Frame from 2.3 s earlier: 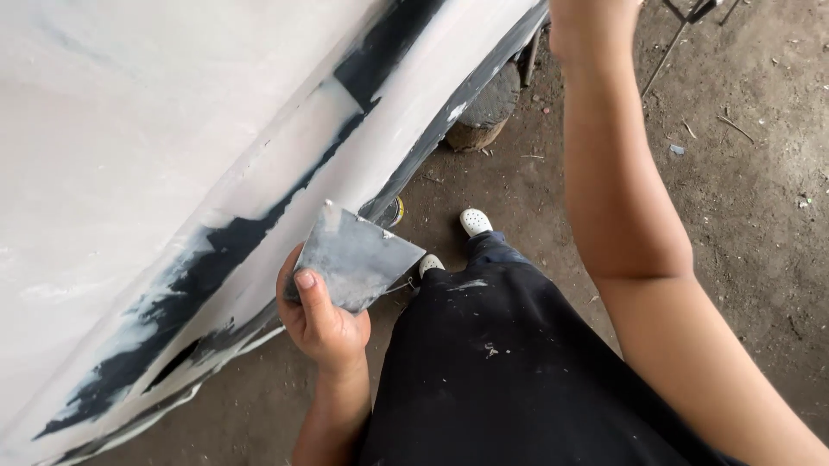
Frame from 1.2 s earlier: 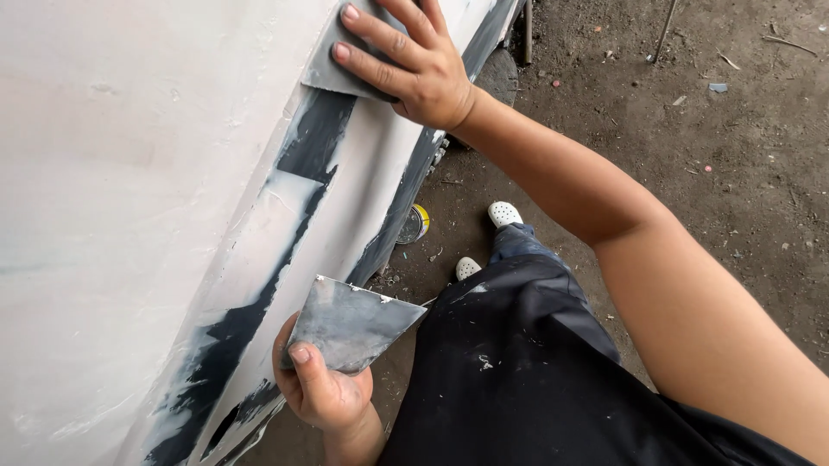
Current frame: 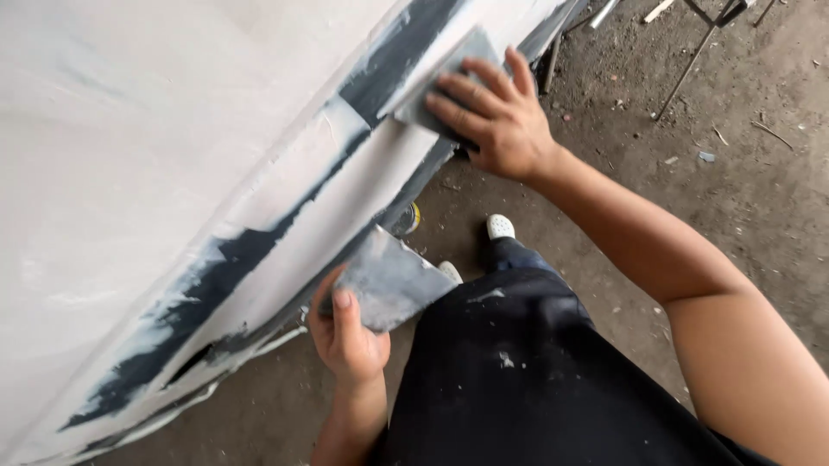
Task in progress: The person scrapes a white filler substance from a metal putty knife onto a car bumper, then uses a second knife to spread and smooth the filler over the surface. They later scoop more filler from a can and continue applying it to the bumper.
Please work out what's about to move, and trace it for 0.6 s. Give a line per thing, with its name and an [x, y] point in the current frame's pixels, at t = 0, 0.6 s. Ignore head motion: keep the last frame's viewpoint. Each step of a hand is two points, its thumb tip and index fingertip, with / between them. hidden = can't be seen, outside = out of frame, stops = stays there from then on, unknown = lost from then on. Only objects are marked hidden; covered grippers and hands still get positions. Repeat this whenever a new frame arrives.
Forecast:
flat metal putty knife: [389, 278] [490, 206]
flat metal putty knife: [447, 84] outside
left hand: [343, 296]/[359, 262] [450, 219]/[449, 192]
right hand: [464, 127]/[427, 87] outside

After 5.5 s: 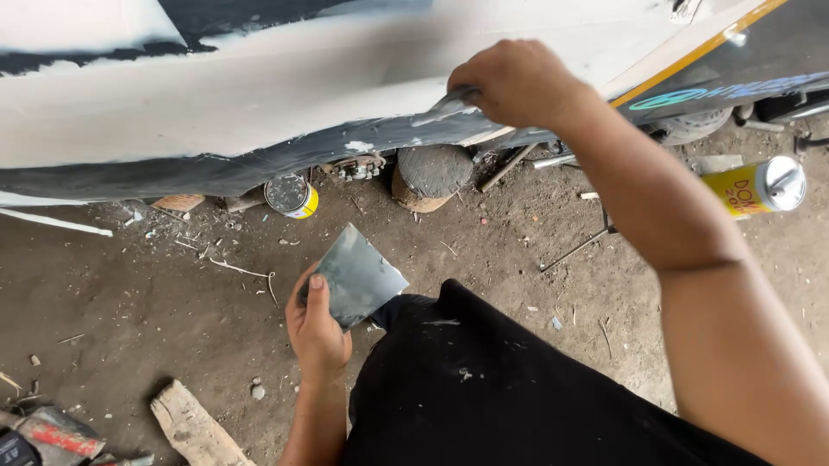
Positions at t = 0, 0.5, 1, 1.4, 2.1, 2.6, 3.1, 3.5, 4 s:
flat metal putty knife: [356, 274] [344, 303] [352, 304] [342, 332] [437, 331] [569, 271] [472, 411] [393, 329] [359, 321]
flat metal putty knife: [447, 106] [440, 123] [430, 144] [421, 165] [497, 375] [585, 269] [622, 219] [570, 82] outside
left hand: [312, 276]/[327, 260] [300, 311]/[312, 292] [309, 315]/[318, 294] [305, 344]/[312, 316] [447, 352]/[424, 317] [574, 276]/[562, 259] [452, 372]/[448, 374] [385, 325]/[380, 333] [351, 310]/[346, 315]

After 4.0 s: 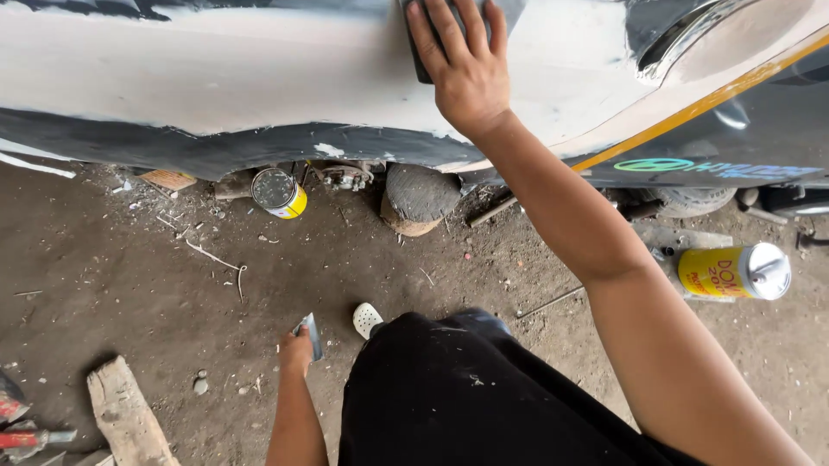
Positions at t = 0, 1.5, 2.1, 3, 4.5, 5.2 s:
flat metal putty knife: [310, 337] [556, 341] outside outside outside outside
flat metal putty knife: [456, 32] [516, 269] [559, 463] outside outside outside
left hand: [303, 323]/[298, 328] [539, 334]/[530, 327] outside outside outside outside
right hand: [447, 59]/[419, 18] [526, 275]/[516, 263] [554, 450]/[538, 437] outside outside outside

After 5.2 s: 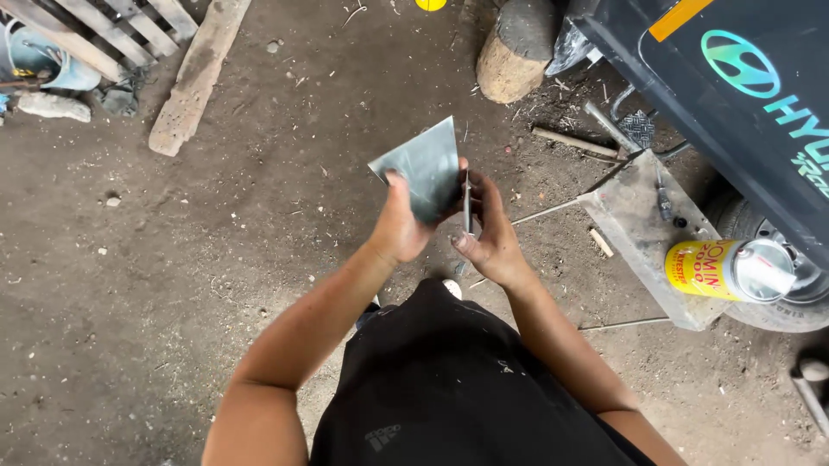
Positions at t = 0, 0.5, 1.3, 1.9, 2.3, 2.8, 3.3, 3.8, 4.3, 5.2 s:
flat metal putty knife: [422, 168] [427, 156] [417, 154] [386, 153] [380, 165] [367, 165] [363, 159] [383, 213] [409, 171] [483, 211]
flat metal putty knife: [466, 203] [435, 221] [440, 142] [403, 185] [389, 147] [393, 167] [381, 205] [449, 172] [420, 217] [564, 140]
left hand: [386, 175]/[451, 159] [405, 172]/[429, 155] [410, 161]/[396, 133] [357, 142]/[385, 126] [362, 181]/[373, 156] [362, 183]/[372, 156] [367, 179]/[376, 166] [358, 192]/[373, 188] [392, 165]/[420, 162] [474, 227]/[490, 207]
right hand: [451, 236]/[474, 174] [433, 229]/[434, 191] [432, 167]/[423, 157] [397, 199]/[390, 174] [383, 185]/[380, 161] [387, 195]/[386, 174] [388, 194]/[392, 169] [437, 204]/[434, 172] [417, 224]/[420, 184] [567, 159]/[600, 137]

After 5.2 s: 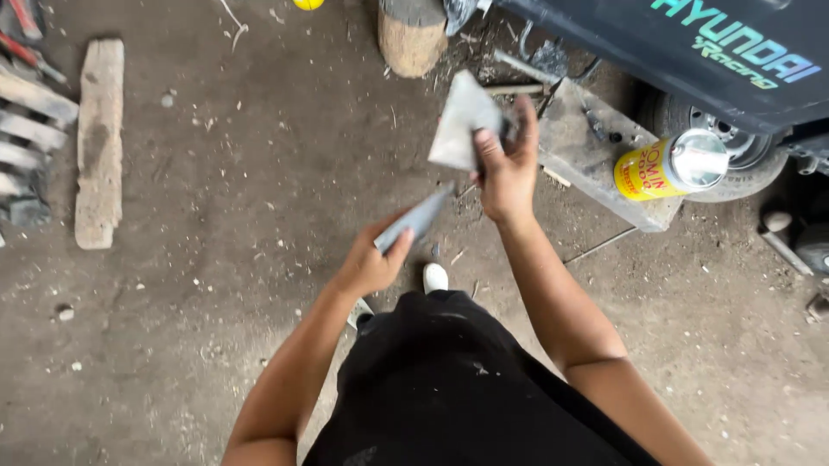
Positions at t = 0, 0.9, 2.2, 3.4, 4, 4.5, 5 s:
flat metal putty knife: [414, 219] [365, 181] [449, 224] [459, 131] [504, 16] [494, 18] [525, 34]
flat metal putty knife: [465, 123] [413, 225] [443, 259] [490, 103] outside outside [535, 17]
left hand: [411, 237]/[420, 212] [367, 204]/[372, 192] [458, 219]/[454, 206] [504, 148]/[499, 135] outside outside outside
right hand: [473, 141]/[498, 108] [425, 215]/[424, 175] [445, 244]/[449, 241] [522, 132]/[496, 136] outside [530, 0]/[519, 10] [554, 24]/[546, 35]

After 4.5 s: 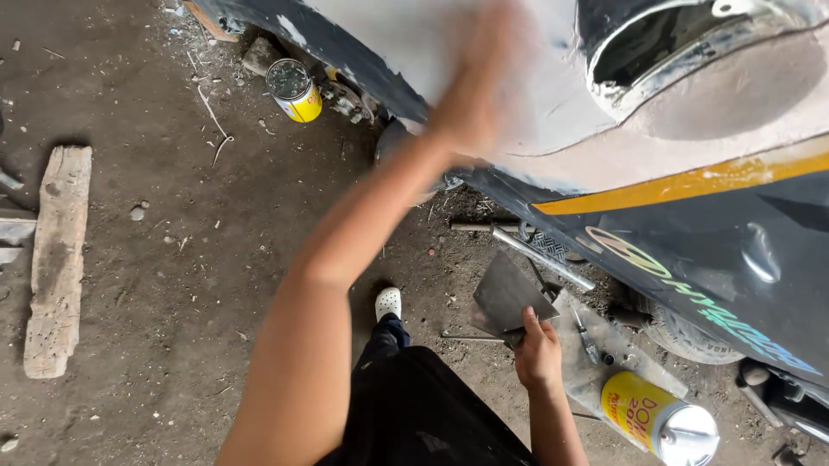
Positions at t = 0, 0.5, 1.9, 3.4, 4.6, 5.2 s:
flat metal putty knife: [492, 315] [524, 326] [650, 397] [646, 461] outside outside
flat metal putty knife: [512, 293] [537, 307] [688, 464] outside outside outside
left hand: [444, 3]/[434, 13] [565, 87]/[524, 26] [658, 431]/[646, 359] outside/[642, 447] outside outside
right hand: [532, 309]/[520, 312] [556, 325]/[546, 336] outside outside outside outside

